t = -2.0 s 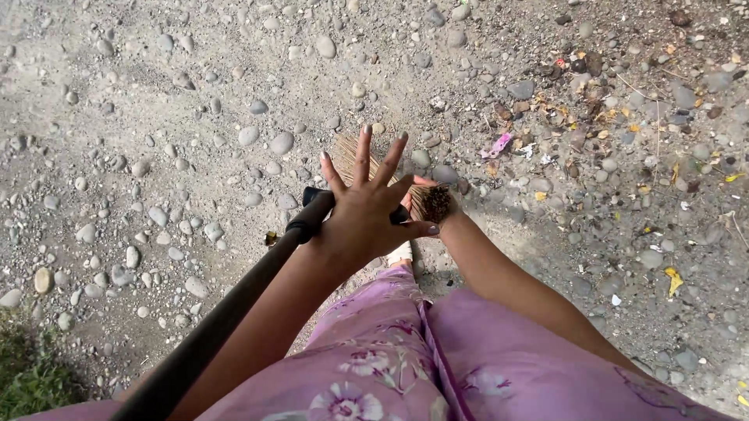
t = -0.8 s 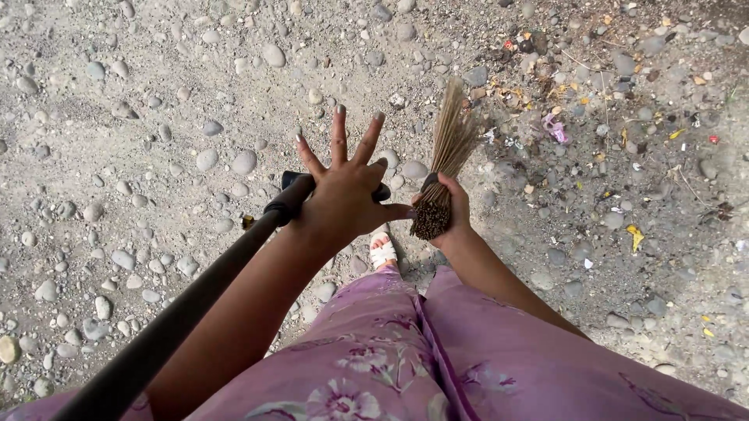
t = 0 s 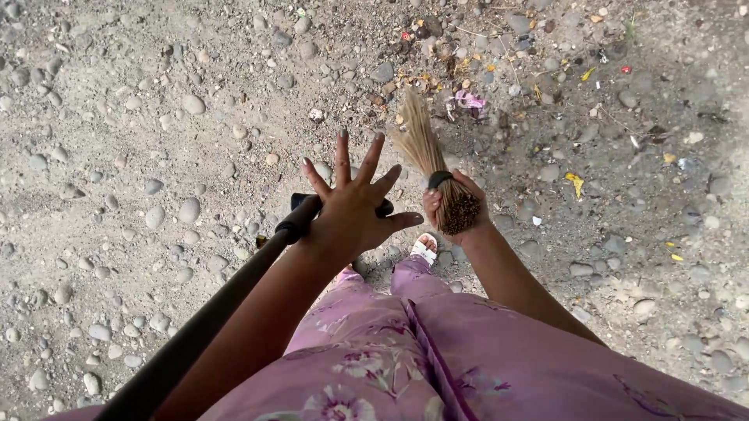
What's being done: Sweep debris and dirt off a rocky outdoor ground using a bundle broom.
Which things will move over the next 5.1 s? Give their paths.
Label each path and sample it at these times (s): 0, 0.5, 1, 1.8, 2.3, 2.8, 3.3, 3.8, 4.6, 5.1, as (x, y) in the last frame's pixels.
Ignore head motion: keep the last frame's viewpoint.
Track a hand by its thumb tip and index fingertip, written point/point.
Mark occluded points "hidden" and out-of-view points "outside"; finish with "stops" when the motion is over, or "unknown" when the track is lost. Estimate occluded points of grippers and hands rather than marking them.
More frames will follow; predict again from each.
bundle stick broom: (435, 170) (597, 202) (470, 189) (278, 128) (390, 81) (536, 157) (543, 245) (557, 224) (333, 62) (368, 63)
black pole with handle: (228, 295) (263, 280) (255, 295) (93, 249) (101, 212) (222, 243) (287, 244) (334, 255) (223, 212) (161, 157)
pink wrapper scrap: (470, 102) (470, 102) (470, 102) (470, 102) (484, 48) (624, 79) stops
left hand: (418, 225)/(396, 170) (450, 218)/(430, 175) (430, 203)/(419, 152) (233, 127)/(217, 105) (256, 116)/(249, 88) (396, 194)/(394, 150) (477, 229)/(480, 184) (525, 256)/(532, 209) (380, 114)/(367, 66) (283, 50)/(277, 17)
right hand: (458, 169)/(431, 187) (579, 198)/(571, 204) (493, 169)/(484, 181) (271, 110)/(255, 121) (382, 93)/(381, 101) (535, 153)/(526, 159) (562, 253)/(538, 256) (586, 227)/(558, 229) (358, 84)/(342, 97) (366, 64)/(356, 75)

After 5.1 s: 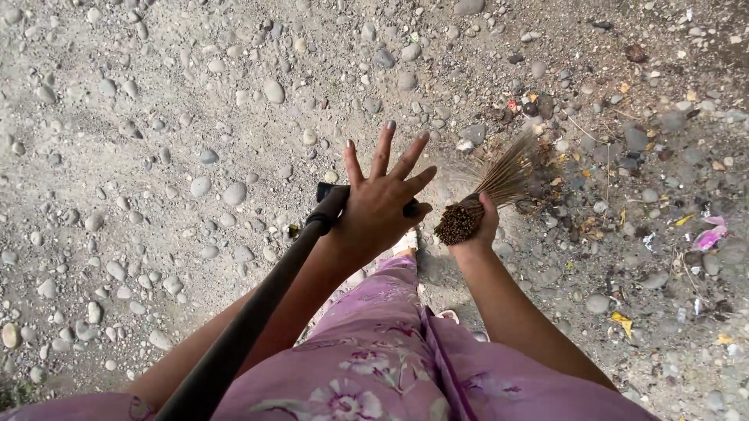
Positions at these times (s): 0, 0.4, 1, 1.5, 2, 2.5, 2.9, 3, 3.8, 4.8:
bundle stick broom: (487, 192) (472, 145) (622, 224) (704, 320) (671, 236) outside (732, 353) outside (723, 246) (573, 69)
black pole with handle: (267, 292) (261, 239) (341, 225) (455, 231) (546, 244) (549, 246) (553, 236) (555, 241) (547, 298) (470, 111)
left hand: (425, 212)/(432, 172) (428, 178)/(450, 143) (510, 224)/(542, 197) (631, 249)/(674, 224) (704, 290)/outside (707, 298)/outside (711, 301)/outside (720, 308)/outside (718, 293)/outside (643, 105)/(678, 73)
right hand: (485, 194)/(469, 196) (493, 142)/(468, 154) (612, 228)/(598, 228) (737, 332)/(720, 324) (706, 239)/(683, 238) outside/(745, 303) outside/(731, 353) outside/(744, 358) (732, 252)/(700, 251) (614, 92)/(578, 89)

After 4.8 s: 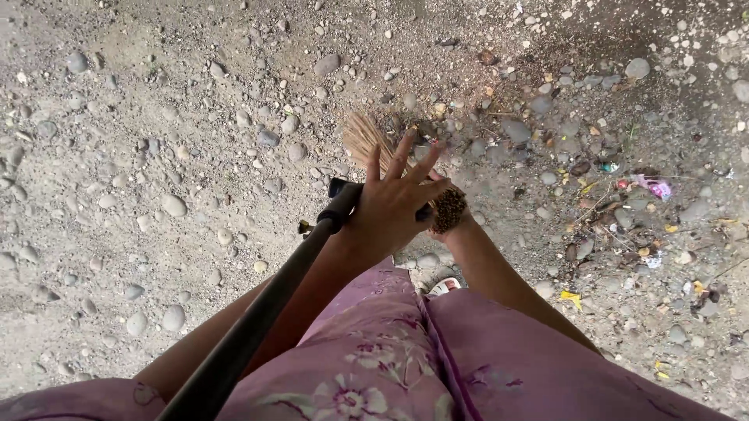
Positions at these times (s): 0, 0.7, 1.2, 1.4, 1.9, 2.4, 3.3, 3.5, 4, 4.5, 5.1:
bundle stick broom: (392, 158) (434, 116) (568, 135) (497, 125) (672, 204) (617, 176) (719, 215) (732, 168) (409, 107) (566, 40) (545, 54)
black pole with handle: (275, 290) (243, 235) (251, 224) (285, 222) (404, 242) (484, 234) (493, 231) (461, 223) (377, 187) (342, 165) (335, 122)
left hand: (432, 217)/(447, 182) (397, 165)/(407, 134) (417, 170)/(432, 138) (458, 179)/(473, 151) (578, 205)/(589, 177) (639, 219)/(656, 187) (658, 205)/(675, 173) (626, 181)/(641, 146) (535, 94)/(543, 52) (475, 56)/(476, 22) (451, 28)/outside
right hand: (432, 170)/(406, 169) (453, 118)/(433, 134) (562, 133)/(542, 139) (517, 129)/(492, 137) (668, 206)/(654, 214) (644, 171)/(628, 167) (745, 209)/(722, 211) (703, 168)/(679, 178) (469, 102)/(455, 102) (577, 36)/(549, 55) (592, 48)/(569, 51)

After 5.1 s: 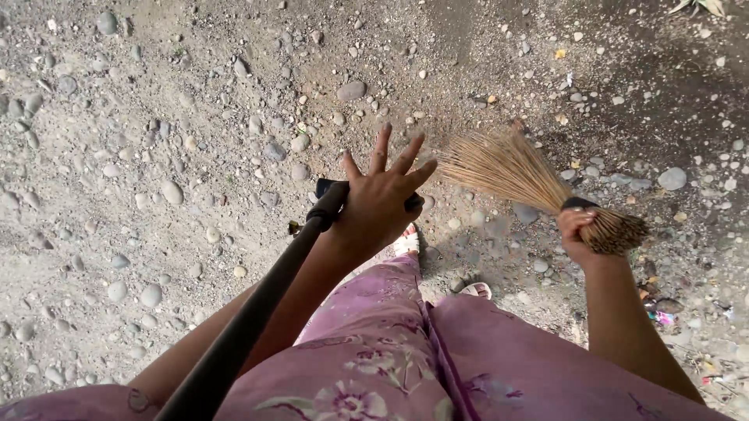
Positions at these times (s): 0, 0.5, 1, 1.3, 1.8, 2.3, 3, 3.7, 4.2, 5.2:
bundle stick broom: (544, 193) (574, 201) outside (741, 319) (737, 240) outside outside outside outside outside
black pole with handle: (264, 289) (351, 273) (512, 317) (589, 325) (596, 307) (540, 197) (506, 81) (584, 8) outside outside
left hand: (419, 204)/(433, 162) (524, 233)/(556, 195) (683, 300)/(733, 266) outside outside (720, 174)/(746, 141) (689, 78)/(716, 44) outside outside outside
right hand: (593, 207)/(568, 201) (615, 220)/(575, 219) outside/(740, 318) outside/(742, 324) outside/(719, 235) outside outside outside outside outside

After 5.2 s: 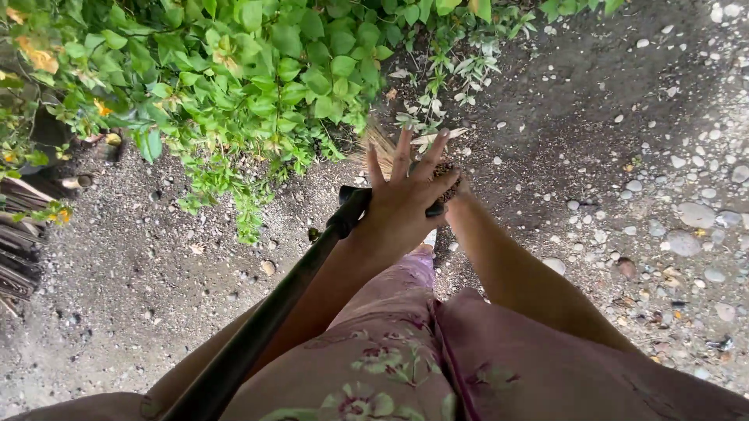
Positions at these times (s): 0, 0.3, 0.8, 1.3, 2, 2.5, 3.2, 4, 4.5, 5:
bundle stick broom: (412, 166) (599, 161) (505, 162) (647, 179) outside outside outside outside outside outside
black pole with handle: (281, 292) (272, 223) (312, 162) (360, 135) (621, 39) outside outside outside outside outside
left hand: (442, 218)/(453, 177) (438, 168)/(451, 129) (485, 154)/(510, 124) (544, 149)/(575, 122) outside outside outside outside outside outside
right hand: (461, 167)/(443, 152) (610, 161)/(593, 154) (536, 160)/(512, 159) (652, 186)/(627, 186) outside outside outside outside outside outside

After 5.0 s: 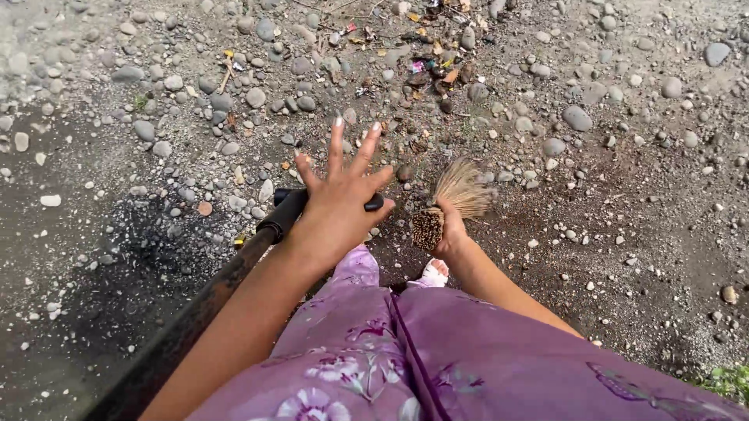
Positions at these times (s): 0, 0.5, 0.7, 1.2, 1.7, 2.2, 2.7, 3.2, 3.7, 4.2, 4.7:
bundle stick broom: (447, 205) (380, 144) (436, 162) (323, 145) (281, 125) (502, 153) (506, 114) (418, 94) (460, 63) (480, 30) outside
black pole with handle: (208, 297) (129, 233) (120, 233) (103, 213) (150, 213) (264, 209) (331, 192) (358, 204) (321, 107) (287, 43) (267, 28)
pink wrapper scrap: (417, 67) (417, 67) (417, 67) (417, 67) (417, 67) (417, 67) (417, 67) (417, 67) (421, 30) outside outside
left hand: (390, 206)/(388, 175) (318, 159)/(322, 132) (305, 157)/(310, 129) (302, 143)/(307, 108) (339, 143)/(344, 108) (421, 154)/(429, 118) (476, 144)/(481, 109) (506, 136)/(519, 81) (472, 54)/outside (443, 4)/outside outside
right hand: (437, 194)/(418, 202) (399, 165)/(382, 180) (426, 154)/(413, 164) (342, 151)/(330, 171) (339, 146)/(320, 157) (503, 143)/(482, 151) (523, 128)/(502, 145) (473, 110)/(453, 120) (468, 58)/(448, 70) (475, 33)/(461, 47) outside/(401, 5)

